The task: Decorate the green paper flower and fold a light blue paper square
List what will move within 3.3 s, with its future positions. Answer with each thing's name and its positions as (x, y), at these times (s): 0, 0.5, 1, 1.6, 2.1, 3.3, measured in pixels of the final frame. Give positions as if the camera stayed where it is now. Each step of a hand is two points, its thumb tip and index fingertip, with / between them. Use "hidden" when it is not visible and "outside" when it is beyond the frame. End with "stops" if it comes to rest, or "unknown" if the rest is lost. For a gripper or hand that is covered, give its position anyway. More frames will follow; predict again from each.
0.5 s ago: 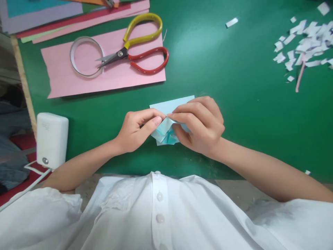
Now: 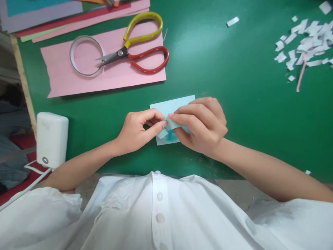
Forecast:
left hand: (168, 123)/(164, 127) (166, 119)/(167, 122) (164, 119)/(165, 123) (167, 122)/(168, 116) (167, 122)/(167, 113) (164, 122)/(167, 117)
right hand: (174, 120)/(167, 116) (172, 119)/(165, 116) (167, 126)/(163, 120) (166, 122)/(162, 111) (175, 116)/(167, 111) (167, 118)/(176, 127)

